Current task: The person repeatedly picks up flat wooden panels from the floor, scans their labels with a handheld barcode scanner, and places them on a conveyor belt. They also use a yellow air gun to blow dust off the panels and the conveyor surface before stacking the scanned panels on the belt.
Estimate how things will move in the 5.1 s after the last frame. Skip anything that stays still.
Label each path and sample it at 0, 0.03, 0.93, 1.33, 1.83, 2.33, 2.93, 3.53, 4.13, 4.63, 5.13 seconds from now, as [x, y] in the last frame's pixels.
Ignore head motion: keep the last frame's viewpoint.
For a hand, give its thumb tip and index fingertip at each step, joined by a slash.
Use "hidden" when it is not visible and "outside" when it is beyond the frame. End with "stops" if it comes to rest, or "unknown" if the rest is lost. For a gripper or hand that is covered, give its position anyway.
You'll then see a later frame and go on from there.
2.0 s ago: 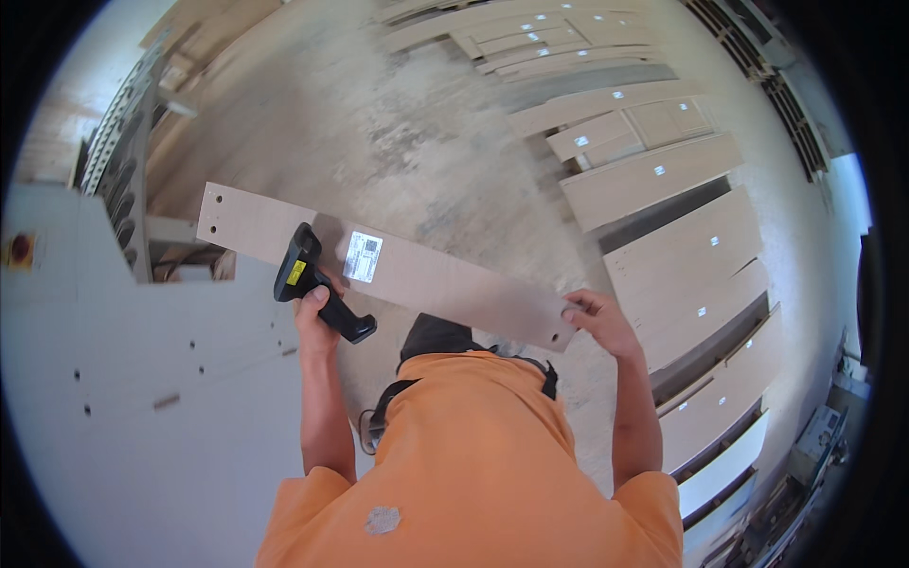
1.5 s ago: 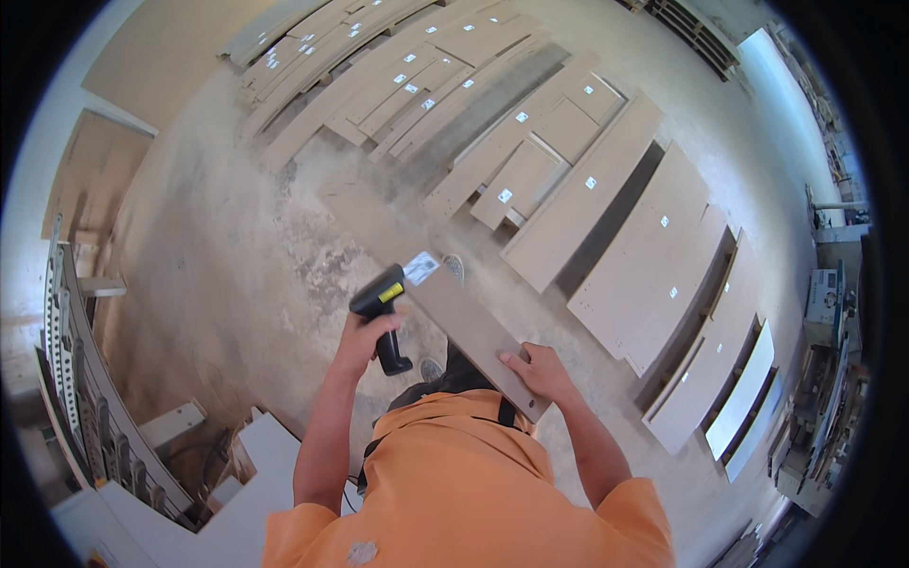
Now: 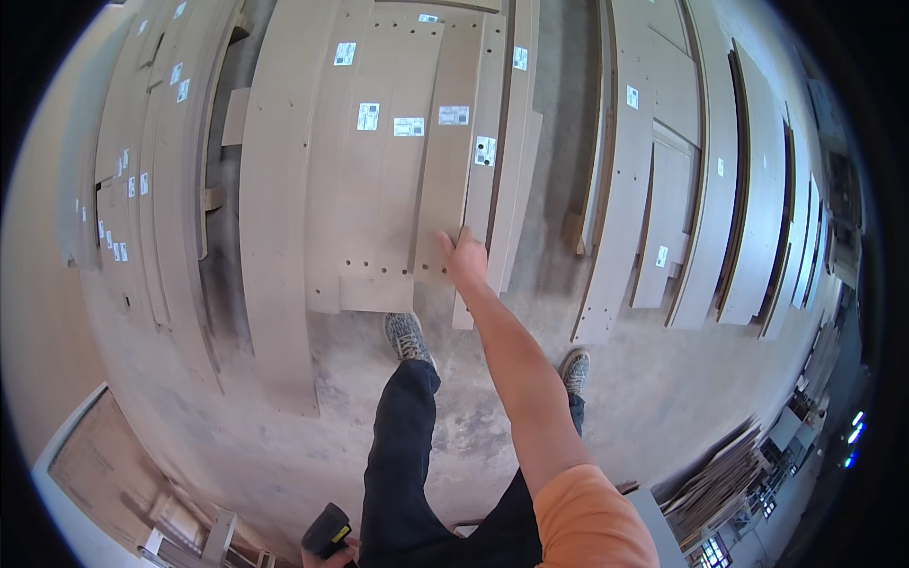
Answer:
black handheld barcode scanner: [328, 532] [329, 533] [345, 530] [336, 521] [353, 540] [630, 565] [749, 530] [735, 539] [717, 544] [714, 542] [700, 529]
left hand: [349, 550]/[349, 534] [351, 550]/[350, 534] [369, 550]/[359, 527] [363, 542]/[354, 518] [380, 555]/[368, 536] outside/[625, 564] [746, 541]/[745, 532] [734, 543]/[733, 540] [716, 547]/[716, 545] [715, 543]/[714, 542] [699, 533]/[698, 530]
right hand: [435, 237]/[456, 240] [435, 242]/[456, 244] [457, 278]/[485, 266] [443, 283]/[467, 273] [418, 321]/[425, 312] [596, 520]/[604, 510] [595, 554]/[592, 551] [651, 536]/[652, 536] [678, 531]/[676, 529] [668, 538]/[667, 537] [661, 540]/[659, 540]

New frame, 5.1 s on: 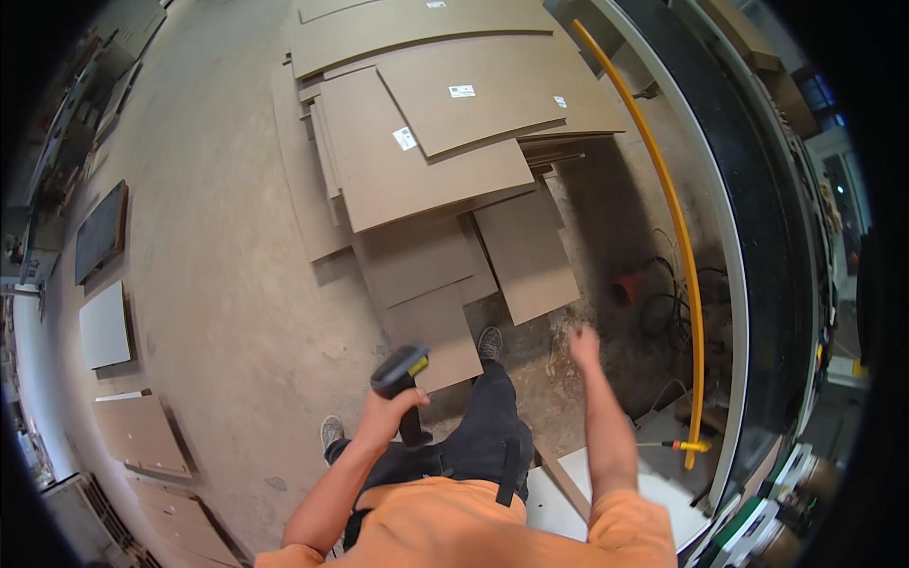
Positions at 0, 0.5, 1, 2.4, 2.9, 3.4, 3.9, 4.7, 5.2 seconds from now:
black handheld barcode scanner: [401, 376] [431, 140] [412, 207] [738, 431] [756, 385] [772, 308] [759, 287] [749, 256] [745, 297]
square wooden panel with label: [469, 92] [479, 91] [496, 146] [736, 408] [742, 385] [787, 336] [784, 299] [763, 280] [771, 272]
yellow air blow gun: [692, 446] [692, 446] [692, 446] [692, 446] [692, 446] [692, 446] [692, 446] [713, 520] [765, 427]
left hand: [420, 392]/[416, 378] [446, 147]/[438, 156] [432, 213]/[424, 218] [730, 457]/[727, 450] [751, 408]/[747, 398] [772, 319]/[765, 318] [760, 295]/[752, 297] [748, 267]/[741, 267] [747, 307]/[738, 312]
right hand: [568, 334]/[574, 334] [539, 117]/[557, 107] [565, 192]/[565, 199] [713, 489]/[713, 476] [724, 463]/[723, 451] [717, 357]/[712, 347] [663, 445]/[661, 455] [705, 523]/[700, 516] [759, 436]/[748, 428]

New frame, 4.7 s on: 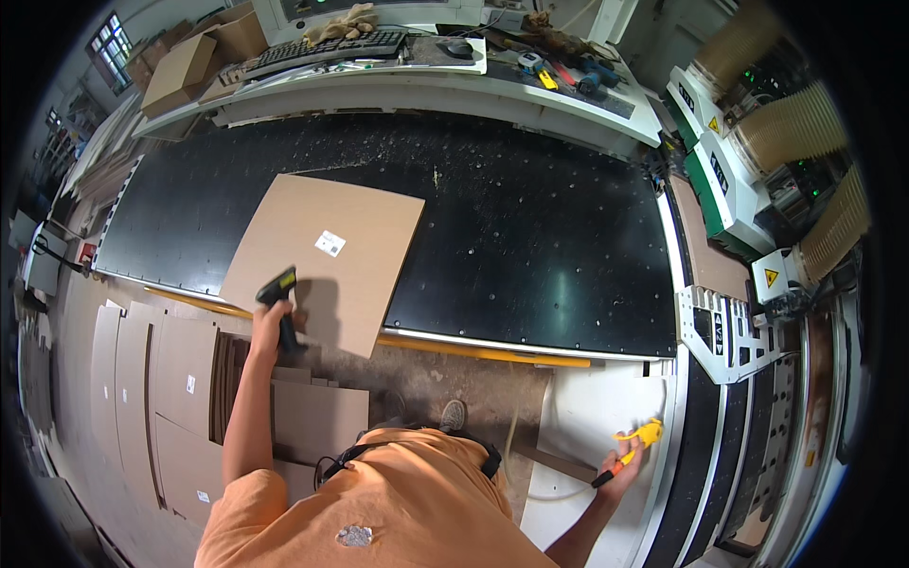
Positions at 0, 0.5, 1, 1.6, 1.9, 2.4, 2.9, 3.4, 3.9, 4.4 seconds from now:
black handheld barcode scanner: [280, 294] [322, 332] [269, 345] [243, 323] [232, 313] [216, 298] [211, 295] [214, 288] stops
square wooden panel with label: [327, 256] [309, 253] [289, 253] [231, 233] [241, 222] [205, 249] [201, 238] [203, 237] [198, 235] [207, 230]
yellow air blow gun: [641, 437] [526, 385] [479, 374] [629, 415] [630, 483] [525, 363] [418, 347] [433, 341] [444, 325] [432, 359]
left hand: [289, 308]/[293, 310] [333, 338]/[341, 346] [278, 343]/[285, 345] [235, 282]/[240, 281] [246, 280]/[244, 277] [225, 291]/[229, 291] [220, 290]/[225, 295] [219, 281]/[223, 284] stops
right hand: [638, 441]/[629, 432] [535, 399]/[514, 398] [487, 391]/[475, 396] [615, 412]/[604, 418] [627, 474]/[613, 472] [533, 375]/[511, 384] [435, 356]/[423, 383] [448, 348]/[448, 376] [458, 329]/[457, 357] [456, 348]/[459, 376]

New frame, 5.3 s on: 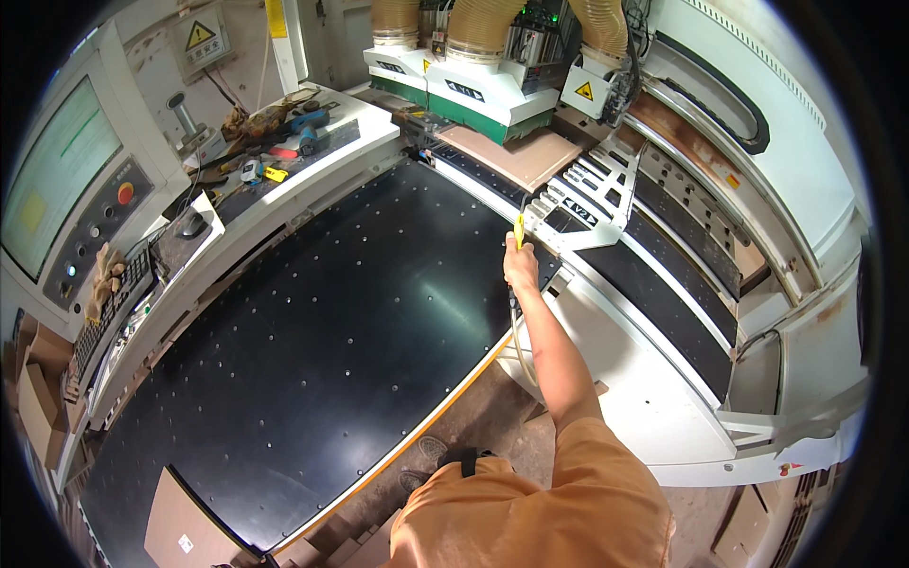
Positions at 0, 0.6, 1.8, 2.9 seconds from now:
black handheld barcode scanner: outside outside outside [310, 519]
square wooden panel with label: [187, 537] [194, 546] [193, 533] [231, 503]
yellow air blow gun: [518, 231] [567, 289] [438, 414] hidden
square grooved wooden panel with label: [514, 153] [514, 153] [345, 237] [191, 555]
left hand: [229, 543]/[231, 533] outside/[240, 562] [252, 564]/[256, 563] [324, 529]/[313, 508]
right hand: [512, 234]/[519, 252] [554, 287]/[553, 291] [364, 347]/[357, 321] [286, 456]/[281, 453]

